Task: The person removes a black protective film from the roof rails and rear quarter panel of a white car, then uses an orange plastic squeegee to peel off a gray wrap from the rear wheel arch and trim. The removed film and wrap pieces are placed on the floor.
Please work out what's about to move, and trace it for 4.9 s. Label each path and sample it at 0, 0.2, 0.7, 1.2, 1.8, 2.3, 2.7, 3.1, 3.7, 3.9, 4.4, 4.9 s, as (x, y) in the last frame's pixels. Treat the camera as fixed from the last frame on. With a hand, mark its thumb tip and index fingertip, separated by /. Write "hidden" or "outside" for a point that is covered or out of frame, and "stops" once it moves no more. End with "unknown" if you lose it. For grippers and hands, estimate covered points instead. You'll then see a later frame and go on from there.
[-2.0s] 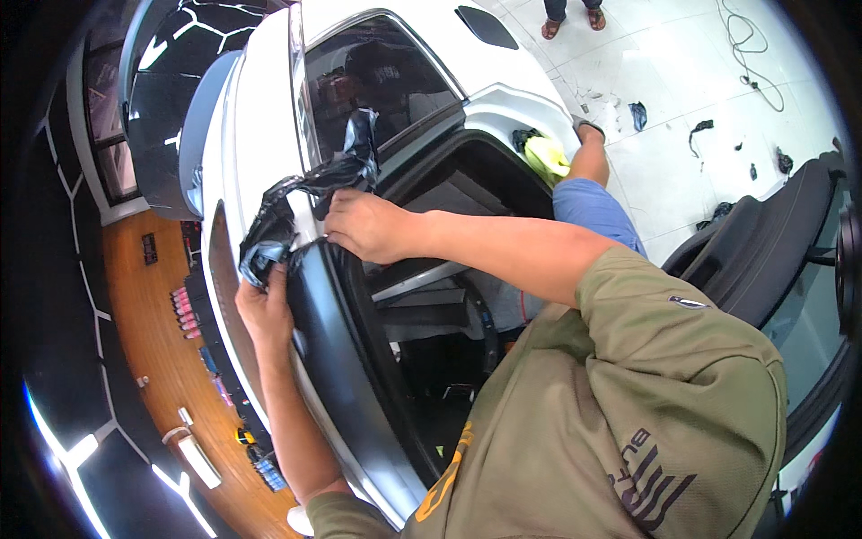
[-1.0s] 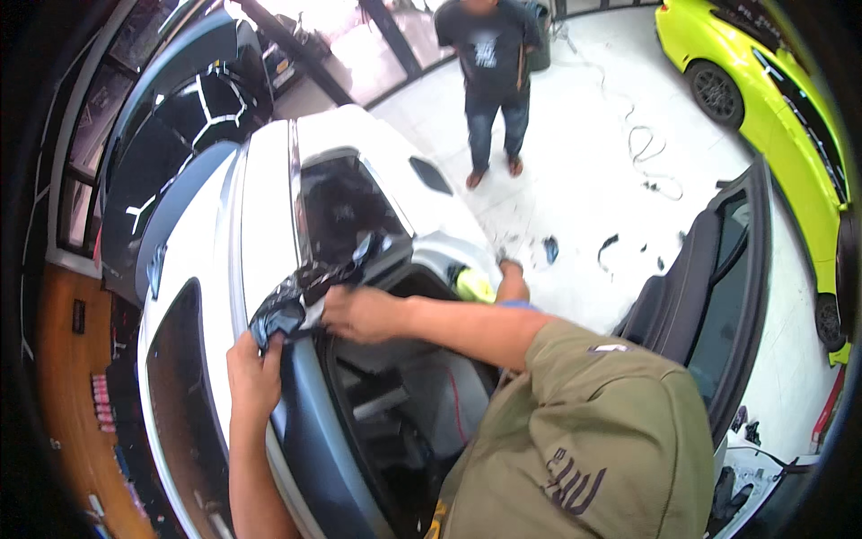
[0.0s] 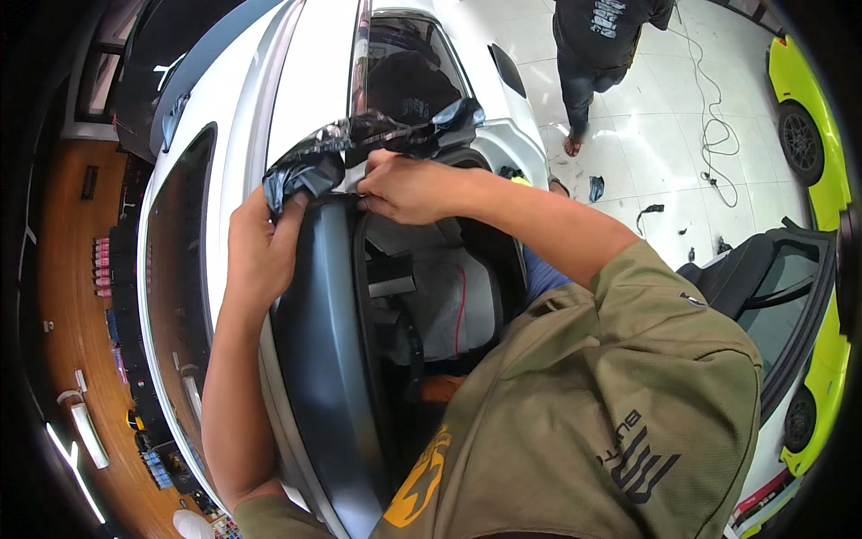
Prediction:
long crumpled strip of black-gray wrap film: (339, 140) (346, 141) (345, 144) (344, 137) (345, 143) (349, 152) (345, 181) (340, 173) (336, 177) (331, 191) (332, 187) (335, 160)
left hand: (301, 196)/(302, 190) (294, 196)/(299, 187) (300, 193)/(302, 183) (295, 196)/(296, 190) (300, 205)/(303, 197) (290, 216)/(292, 202) (271, 226)/(274, 214) (242, 234)/(245, 213) (244, 236)/(245, 211) (248, 243)/(250, 220) (256, 241)/(258, 221) (307, 214)/(308, 216)
right hand: (368, 207)/(370, 198) (361, 211)/(370, 204) (371, 209)/(386, 201) (367, 208)/(388, 207) (400, 194)/(406, 185) (422, 198)/(419, 179) (428, 205)/(435, 191) (429, 186)/(437, 177) (447, 175)/(451, 166) (464, 190)/(468, 180) (473, 197)/(486, 189) (486, 220)/(485, 181)

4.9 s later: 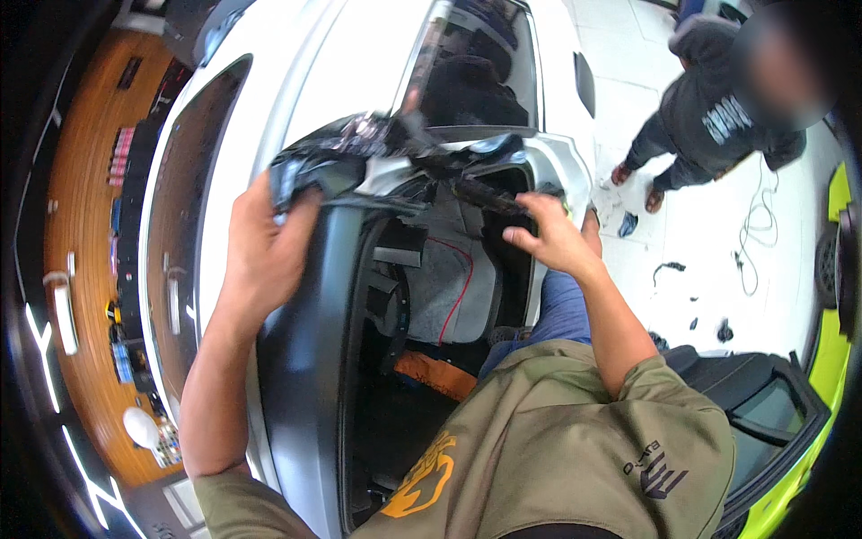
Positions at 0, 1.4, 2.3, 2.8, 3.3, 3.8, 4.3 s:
long crumpled strip of black-gray wrap film: (361, 140) (361, 131) (363, 208) (375, 248) (338, 265) (358, 288) (385, 288)
left hand: (315, 193)/(316, 193) (289, 174)/(287, 173) (296, 257)/(302, 240) (289, 278)/(303, 237) (282, 279)/(302, 246) (288, 321)/(306, 280) (241, 386)/(214, 347)
right hand: (508, 238)/(522, 196) (323, 172)/(315, 137) (340, 250)/(327, 235) (355, 304)/(326, 278) (367, 263)/(341, 241) (402, 301)/(361, 284) (423, 335)/(385, 311)

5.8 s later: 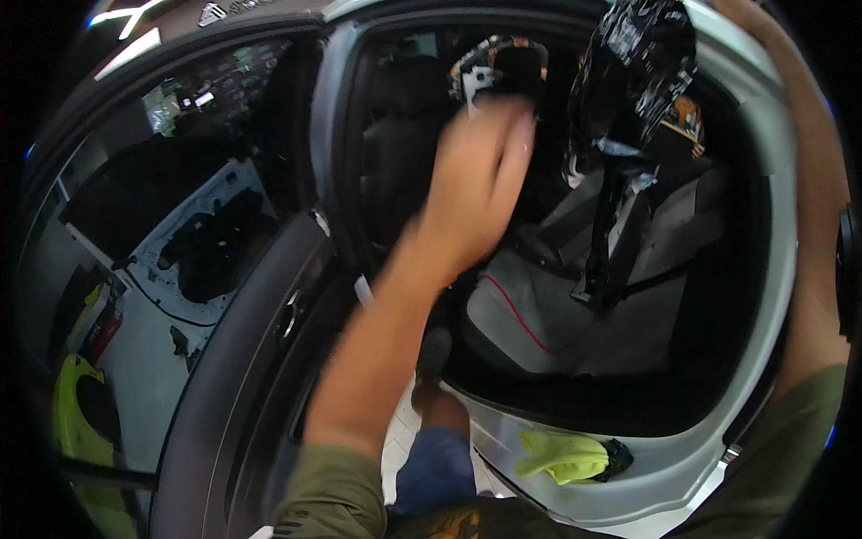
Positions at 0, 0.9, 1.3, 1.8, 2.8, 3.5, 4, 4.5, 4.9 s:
left hand: (520, 136)/(522, 117) outside outside outside outside outside (121, 444)/(124, 444) (146, 430)/(148, 434) (147, 371)/(148, 374)
right hand: outside/(712, 4) (530, 283)/(537, 267) outside outside/(386, 532) (260, 514)/(262, 512) (200, 481)/(207, 480) (207, 471)/(214, 475) (181, 372)/(188, 376) (165, 347)/(172, 350)

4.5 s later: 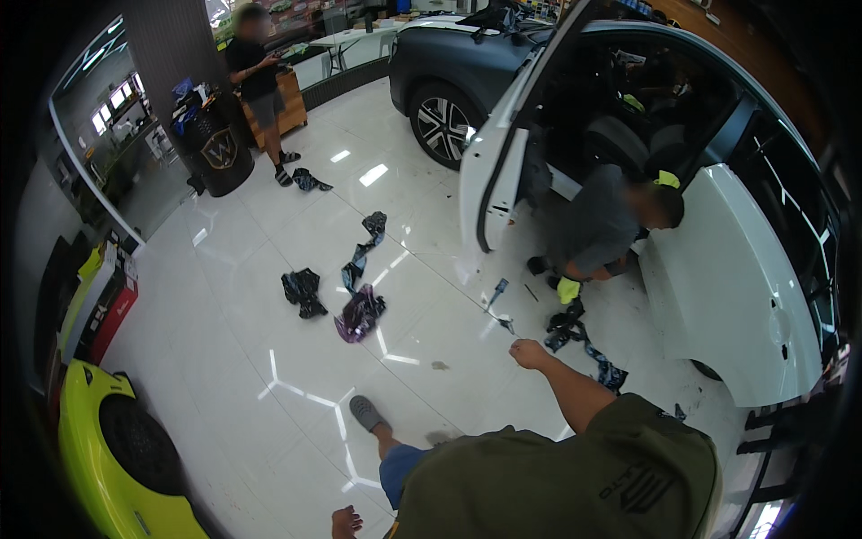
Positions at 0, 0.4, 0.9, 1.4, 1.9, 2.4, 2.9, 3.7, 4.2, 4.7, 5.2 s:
large crumpled sheet of gray wrap film: (492, 19) (492, 19) (492, 19) (492, 19) (492, 19) (505, 3) (490, 22) (508, 13) stops
small looped strip of black wrap film: hidden hidden (491, 36) (491, 36) (491, 36) (491, 36) (499, 35) (507, 36) stops
left hand: (349, 502)/(356, 507) (291, 389)/(292, 395) (309, 265)/(308, 271) (357, 172)/(352, 177) (461, 57)/(459, 52) (467, 26)/(462, 17) (493, 34)/(495, 25) (512, 32)/(515, 28) (507, 32)/(509, 33) stops
right hand: (512, 354)/(516, 355) (424, 326)/(431, 328) (418, 226)/(424, 235) (447, 181)/(452, 188) (511, 88)/(516, 93) (512, 10)/(530, 7) (491, 27)/(495, 20) (543, 27)/(545, 29) (555, 53)/(559, 55) (581, 54)/(580, 54) (581, 55)/(579, 56)

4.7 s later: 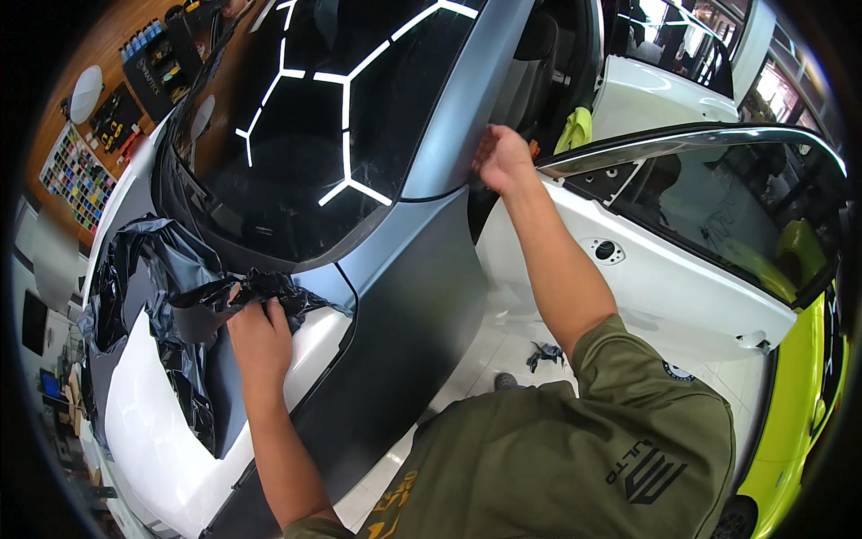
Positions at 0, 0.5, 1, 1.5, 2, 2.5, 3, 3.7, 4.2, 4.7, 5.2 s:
small looped strip of black wrap film: (259, 288) (263, 292) (271, 288) (268, 288) (269, 284) (270, 286) (260, 290) (272, 281) (261, 296) (266, 314) (266, 314)
left hand: (270, 304)/(262, 301) (265, 302)/(250, 297) (266, 300)/(252, 294) (268, 298)/(256, 298) (270, 297)/(258, 295) (268, 300)/(253, 288) (267, 300)/(253, 289) (264, 295)/(235, 271) (256, 300)/(238, 285) (244, 324)/(217, 310) (228, 467)/(208, 461)
right hand: (484, 126)/(471, 125) (475, 125)/(453, 131) (478, 112)/(462, 129) (481, 103)/(466, 121) (480, 103)/(454, 126) (492, 97)/(466, 115) (497, 68)/(479, 84) (482, 89)/(465, 106) (463, 217)/(464, 207) (458, 216)/(452, 210) (445, 205)/(441, 203)

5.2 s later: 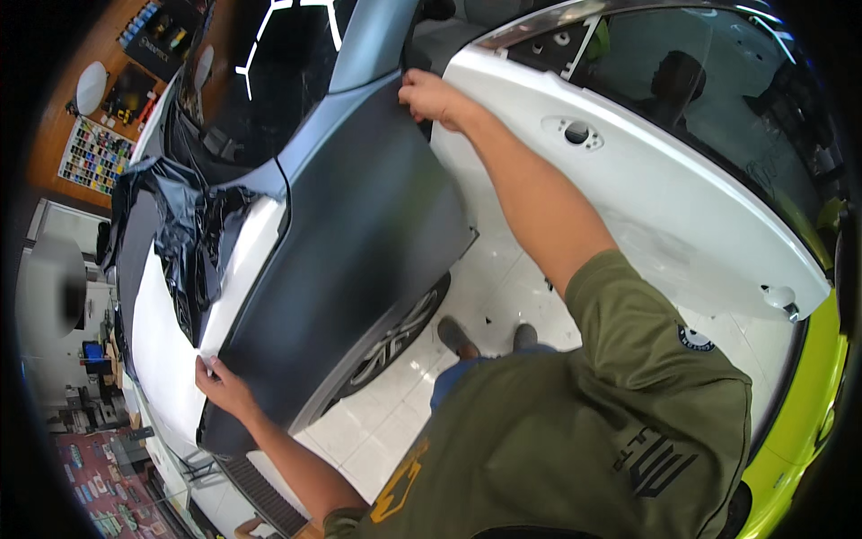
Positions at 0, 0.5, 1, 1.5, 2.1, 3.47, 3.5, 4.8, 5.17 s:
left hand: (210, 360)/(197, 358) (236, 352)/(212, 359) (272, 346)/(244, 353) (449, 443)/(443, 446) (448, 521)/(450, 520) outside outside outside outside
right hand: (397, 98)/(396, 97) (408, 110)/(411, 96) (424, 123)/(429, 121) (444, 160)/(447, 148) (395, 468)/(389, 459) outside outside outside outside

